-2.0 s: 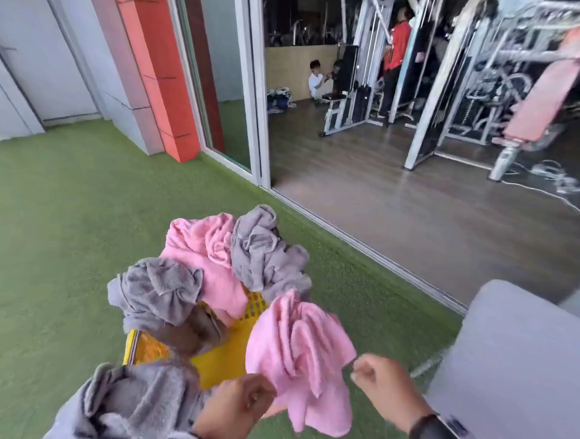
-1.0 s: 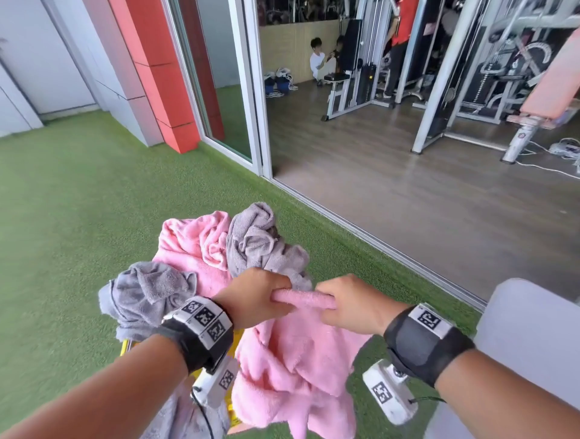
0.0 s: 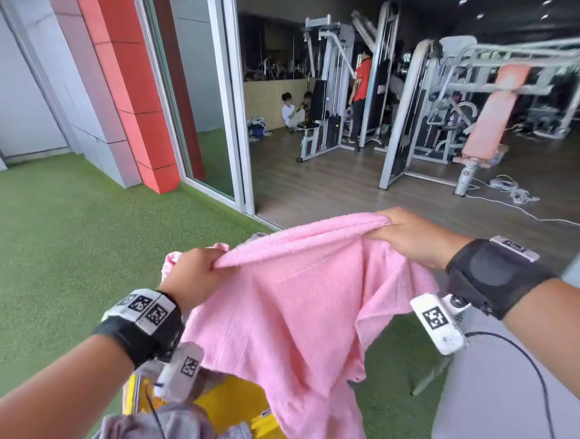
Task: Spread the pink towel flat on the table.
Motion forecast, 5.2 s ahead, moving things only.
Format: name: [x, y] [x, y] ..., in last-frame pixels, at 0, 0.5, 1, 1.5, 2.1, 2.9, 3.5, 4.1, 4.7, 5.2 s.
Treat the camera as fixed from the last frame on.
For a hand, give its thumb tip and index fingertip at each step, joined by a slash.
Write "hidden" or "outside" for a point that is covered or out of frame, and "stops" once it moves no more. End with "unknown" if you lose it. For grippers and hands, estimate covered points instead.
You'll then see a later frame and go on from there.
pink towel: [304, 317] [342, 306] [375, 313] [396, 346] outside outside outside [437, 366] [448, 304] [453, 287]
left hand: [232, 267]/[227, 274] [255, 253]/[246, 260] [300, 274]/[289, 283] [379, 298]/[348, 295] outside unknown
right hand: [365, 234]/[360, 239] [376, 253]/[375, 233] [391, 229]/[386, 220] [390, 247]/[388, 242] [404, 350]/[409, 347] [498, 404]/[460, 382] [447, 323]/[451, 319] [452, 254]/[458, 251] [466, 230]/[469, 227] [481, 218]/[481, 217]

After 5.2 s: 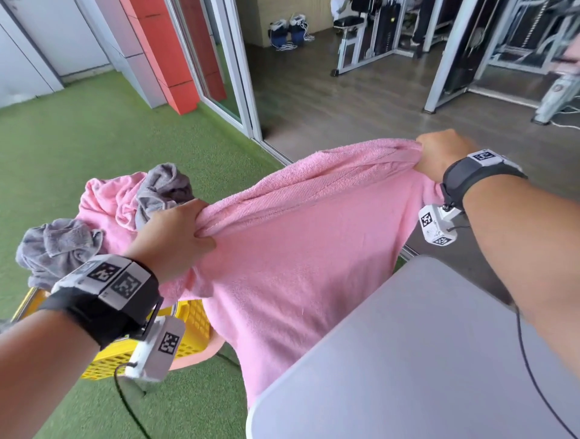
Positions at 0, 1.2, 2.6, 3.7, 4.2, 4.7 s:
pink towel: [299, 258] [390, 379] outside outside outside outside
left hand: [209, 242]/[213, 214] outside unknown
right hand: [422, 161]/[424, 159] outside unknown

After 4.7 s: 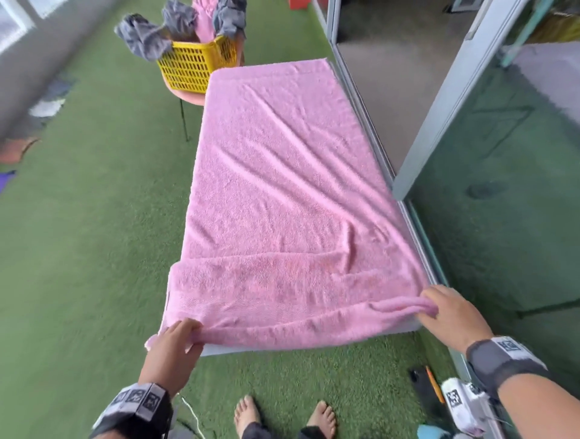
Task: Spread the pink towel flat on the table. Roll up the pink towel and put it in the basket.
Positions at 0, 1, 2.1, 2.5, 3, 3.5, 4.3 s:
pink towel: [290, 195] [289, 182] [289, 194] [288, 185] [288, 185] [288, 185] [278, 166]
left hand: [200, 347]/[201, 335] [204, 327]/[196, 326] [203, 413]/[198, 410] [206, 379]/[208, 373] [224, 275]/[223, 260] [251, 246]/[247, 213] [378, 172]/[389, 170]
right hand: [418, 315]/[426, 314] [387, 302]/[415, 307] [431, 373]/[440, 379] [416, 353]/[422, 359] [367, 278]/[367, 267] [349, 234]/[363, 216] [397, 204]/[403, 206]

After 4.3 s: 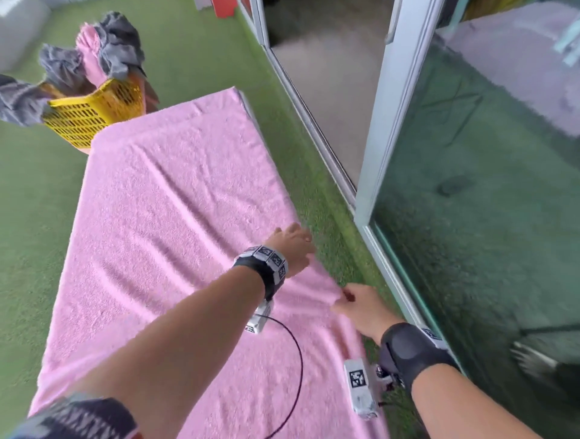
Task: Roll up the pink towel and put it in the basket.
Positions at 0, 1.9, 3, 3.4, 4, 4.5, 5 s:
pink towel: [186, 253] [257, 245] [257, 245] [257, 245] [257, 245] [257, 245] [243, 189]

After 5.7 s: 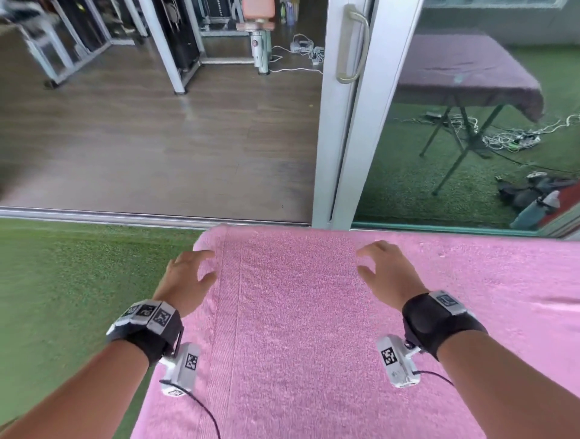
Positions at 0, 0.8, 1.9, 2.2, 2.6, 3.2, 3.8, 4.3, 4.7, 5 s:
pink towel: [362, 321] [362, 321] [362, 321] [362, 321] [362, 321] [362, 321] [362, 321] [362, 321] outside outside
left hand: [214, 274]/[214, 255] outside unknown
right hand: [361, 266]/[358, 255] outside unknown

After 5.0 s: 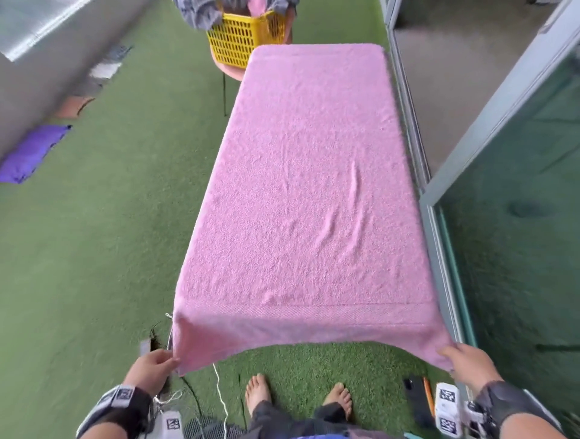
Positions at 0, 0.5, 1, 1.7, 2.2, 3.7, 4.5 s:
left hand: [179, 360]/[179, 364] [155, 348]/[156, 343] [169, 326]/[171, 317] [158, 305]/[166, 311] [154, 257]/[158, 261] [191, 312]/[188, 295] [185, 296]/[187, 294]
right hand: [439, 353]/[441, 356] [463, 333]/[459, 333] [452, 329]/[450, 321] [462, 308]/[462, 305] [463, 283]/[459, 284] [433, 338]/[429, 320] [435, 309]/[434, 317]

